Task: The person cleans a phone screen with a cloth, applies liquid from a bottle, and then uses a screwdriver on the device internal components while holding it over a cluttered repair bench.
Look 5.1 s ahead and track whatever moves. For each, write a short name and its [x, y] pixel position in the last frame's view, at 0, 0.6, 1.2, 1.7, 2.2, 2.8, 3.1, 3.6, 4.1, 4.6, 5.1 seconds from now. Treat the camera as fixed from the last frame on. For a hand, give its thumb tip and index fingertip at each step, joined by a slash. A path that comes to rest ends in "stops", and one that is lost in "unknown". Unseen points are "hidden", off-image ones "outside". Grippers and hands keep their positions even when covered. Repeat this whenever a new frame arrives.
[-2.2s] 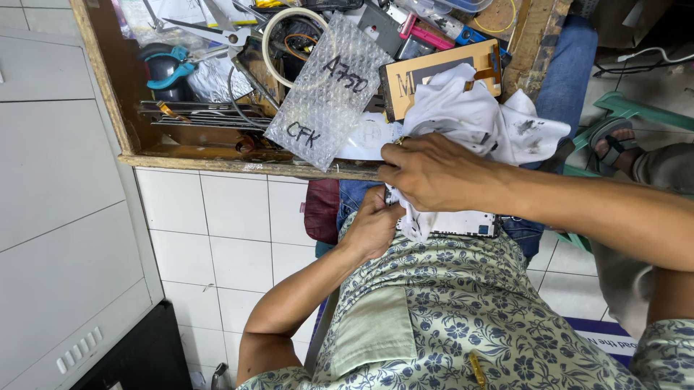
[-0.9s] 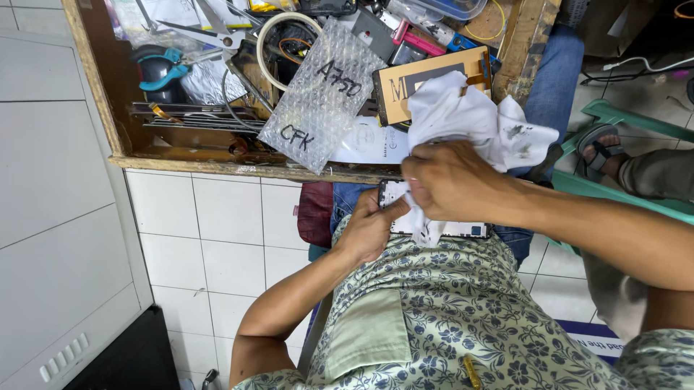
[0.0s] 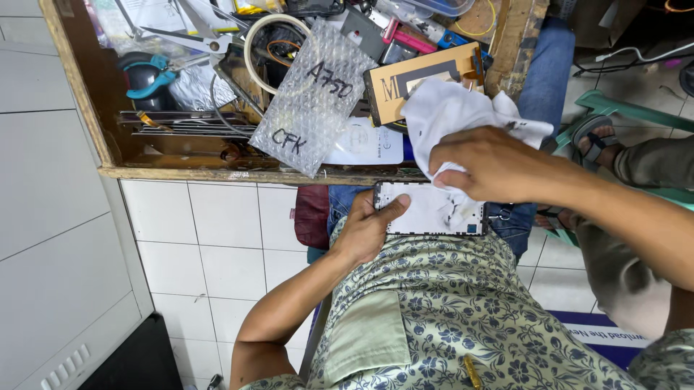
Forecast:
phone frame with white plate: [429, 209] [429, 216] [383, 201] [418, 91] [455, 34] [431, 31] [429, 52] [427, 51] [429, 53] [426, 48] [428, 43]
stained white cloth: [462, 121] [472, 120] [448, 138] [509, 104] [561, 65] [527, 109] stops
left hand: [408, 199]/[413, 193] [413, 206]/[415, 202] [387, 177]/[398, 164] [427, 59]/[436, 53] outside outside outside outside outside outside outside
right hand: [439, 182]/[439, 173] [404, 195]/[390, 177] [420, 145]/[416, 138] [531, 45]/[525, 38] outside outside outside outside outside outside [568, 21]/outside

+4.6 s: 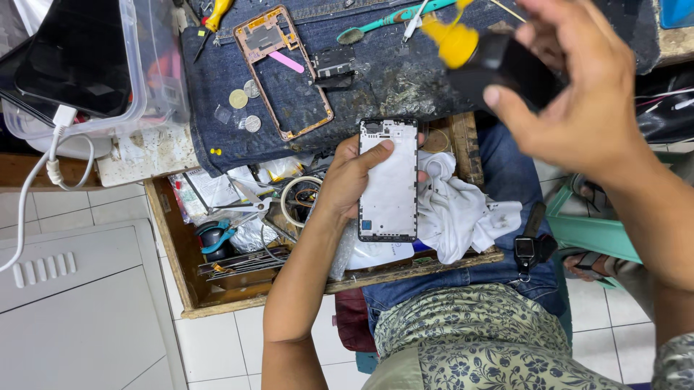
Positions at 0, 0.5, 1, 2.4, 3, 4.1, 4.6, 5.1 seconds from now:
phone frame with white plate: [388, 180] [388, 177] [391, 178] [386, 171] [384, 167] [391, 169] [367, 165] [331, 150]
stained white cloth: [461, 212] [461, 212] [465, 195] [443, 181] [441, 187] [463, 185] [452, 192] [446, 214]
black bottle with yellow nozzle: [499, 67] [439, 73] stops
left hand: [391, 144]/[409, 134] [394, 142]/[411, 133] [398, 146]/[408, 137] [390, 142]/[400, 132] [387, 139]/[394, 132] [398, 140]/[399, 136] [366, 141]/[369, 126] [325, 127]/[335, 105]
right hand: [492, 95]/[506, 27] [472, 144]/[474, 124] [397, 127]/[391, 117] [423, 111]/[418, 103] [393, 110]/[397, 107] [411, 112]/[421, 113] [438, 155]/[445, 148] [448, 255]/[414, 244]

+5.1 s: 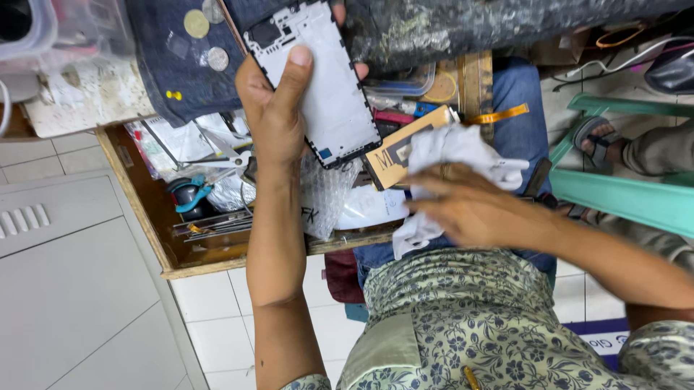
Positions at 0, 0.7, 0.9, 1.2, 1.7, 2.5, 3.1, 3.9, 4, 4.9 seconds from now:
phone frame with white plate: [314, 82] [337, 87] [339, 85] [340, 90] [340, 88] [353, 90] [344, 114] [341, 107] stops
stained white cloth: [455, 168] [435, 138] stops
blue electric screwdriver: [427, 198] [427, 198] [411, 208] [418, 210] [446, 230] [462, 156] [496, 118] [475, 88] [474, 95] [457, 138]
left hand: [305, 49]/[320, 21] [335, 53]/[350, 26] [337, 51]/[353, 25] [339, 51]/[355, 27] [335, 48]/[349, 23] [353, 57]/[359, 46] [355, 76]/[355, 63] [353, 71]/[356, 62] stops
right hand: [446, 213]/[409, 200] [419, 211]/[406, 192] [443, 210]/[415, 187] [428, 217]/[418, 188] [468, 230]/[460, 201] [431, 146]/[438, 116] [471, 134]/[472, 79] [466, 116]/[477, 70] [465, 123]/[478, 78] [457, 157]/[464, 113]

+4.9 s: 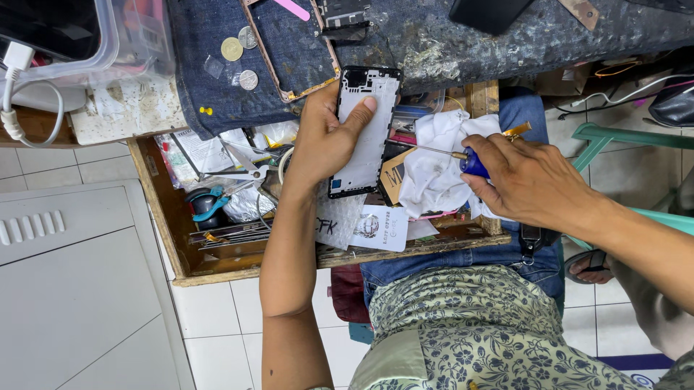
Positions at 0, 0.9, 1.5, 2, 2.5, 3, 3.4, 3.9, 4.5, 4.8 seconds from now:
phone frame with white plate: [364, 131] [364, 128] [359, 124] [355, 121] [355, 120] [356, 119] [353, 110] stops
blue electric screwdriver: [477, 164] [467, 188] [478, 212] [467, 231] [464, 234] [460, 238] [452, 242] [439, 239] stops
left hand: [375, 99]/[377, 88] [375, 99]/[377, 93] [362, 89]/[373, 72] [357, 84]/[371, 69] [355, 84]/[371, 68] [355, 82]/[371, 67] [342, 78]/[359, 54] [340, 77]/[359, 59] stops
right hand: [468, 181]/[476, 141] [460, 210]/[459, 169] [461, 231]/[458, 186] [454, 245]/[456, 209] [452, 248]/[451, 212] [447, 253]/[444, 216] [439, 254]/[437, 217] [426, 249]/[424, 216] stops

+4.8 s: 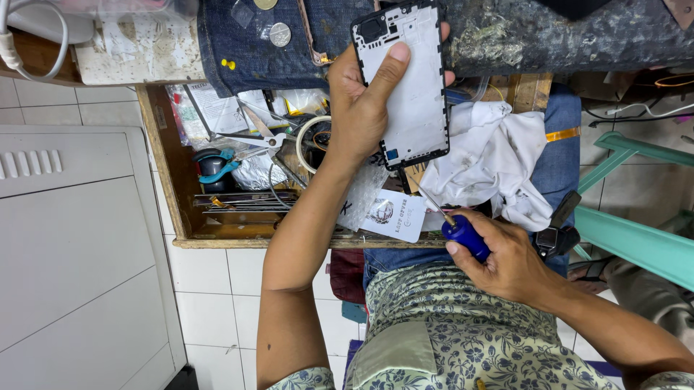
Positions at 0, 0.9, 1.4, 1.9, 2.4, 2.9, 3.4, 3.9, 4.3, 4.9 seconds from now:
phone frame with white plate: [402, 86] [398, 81] [397, 80] [397, 80] [400, 82] [398, 85] [413, 98] stops
blue electric screwdriver: [465, 238] [465, 236] [464, 235] [461, 238] [468, 235] [465, 235] [485, 213] [478, 200] [475, 200] [467, 197]
left hand: [402, 47]/[422, 30] [393, 53]/[410, 26] [388, 47]/[405, 22] [388, 48]/[407, 22] [392, 45]/[413, 24] [392, 46]/[409, 25] [422, 62]/[439, 47] [420, 66]/[434, 61] [423, 66]/[437, 57] [422, 65]/[436, 55]
right hand: [451, 247]/[453, 213] [450, 244]/[452, 213] [449, 244]/[449, 214] [444, 247]/[445, 214] [452, 244]/[455, 211] [450, 244]/[453, 212] [476, 231]/[475, 187] [471, 219]/[473, 173] [468, 219]/[468, 174] [461, 218]/[460, 175]

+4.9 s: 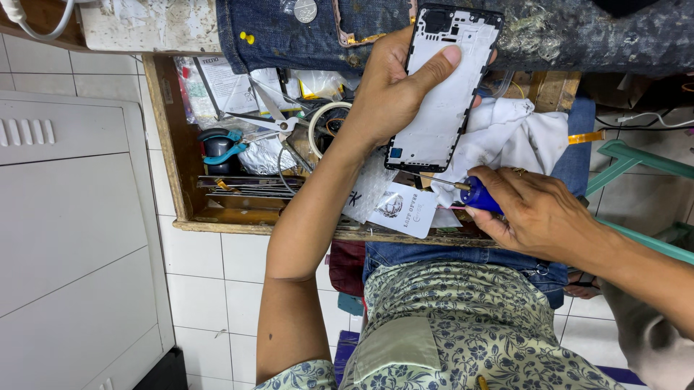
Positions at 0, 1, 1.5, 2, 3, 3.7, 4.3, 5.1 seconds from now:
phone frame with white plate: [444, 89] [454, 103] [441, 86] [419, 70] [440, 84] [449, 83] [457, 88] [454, 89]
blue electric screwdriver: [483, 196] [459, 239] [475, 236] [459, 233] [443, 203] [439, 192] [480, 154] [479, 155]
left hand: [456, 54]/[470, 45] [410, 15]/[500, 12] [377, 15]/outside [332, 44]/outside [367, 69]/[429, 3] [381, 69]/[442, 1] [395, 38]/outside [393, 38]/outside
right hand: [474, 217]/[478, 173] [452, 256]/[448, 214] [460, 246]/[458, 211] [446, 241]/[447, 213] [428, 210]/[430, 180] [423, 201]/[424, 169] [458, 158]/[474, 118] [457, 158]/[474, 118]

